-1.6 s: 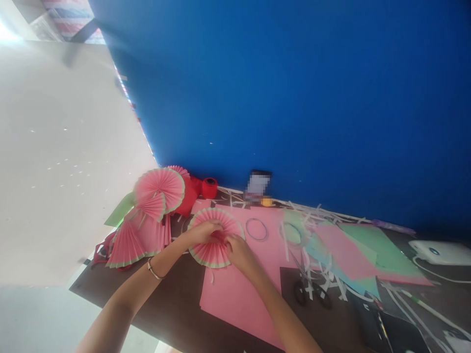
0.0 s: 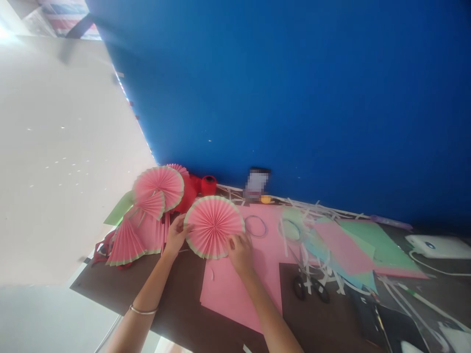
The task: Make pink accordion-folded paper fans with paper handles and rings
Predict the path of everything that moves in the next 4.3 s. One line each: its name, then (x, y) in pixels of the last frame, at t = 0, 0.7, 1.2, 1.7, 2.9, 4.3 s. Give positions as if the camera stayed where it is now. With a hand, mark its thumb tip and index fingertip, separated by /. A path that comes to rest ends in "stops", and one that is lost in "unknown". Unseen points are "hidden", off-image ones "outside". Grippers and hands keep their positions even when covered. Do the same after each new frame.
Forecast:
round pink pleated paper fan with green edge: (215, 227) (216, 237) (214, 238) (213, 237) (209, 221) (209, 224)
thin roll of tape: (255, 227) (255, 227) (255, 227) (255, 227) (255, 227) (244, 246)
thin pink paper handle stick: hidden hidden hidden (233, 261) (232, 251) (253, 259)
left hand: (192, 225)/(189, 215) (207, 231)/(209, 232) (202, 230)/(206, 228) (187, 236)/(188, 227) (217, 248)/(218, 247) (247, 262)/(246, 257)
right hand: (231, 237)/(227, 243) (231, 238)/(229, 244) (234, 241)/(233, 234) (237, 266)/(233, 269) (238, 247)/(235, 249) (257, 256)/(253, 252)

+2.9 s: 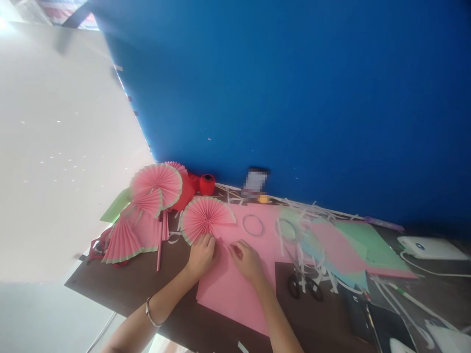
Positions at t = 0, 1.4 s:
thin roll of tape: (252, 226) (241, 245)
thin pink paper handle stick: (229, 250) (250, 258)
left hand: (214, 246)/(215, 245) (244, 261)/(243, 256)
right hand: (235, 246)/(232, 248) (254, 255)/(251, 251)

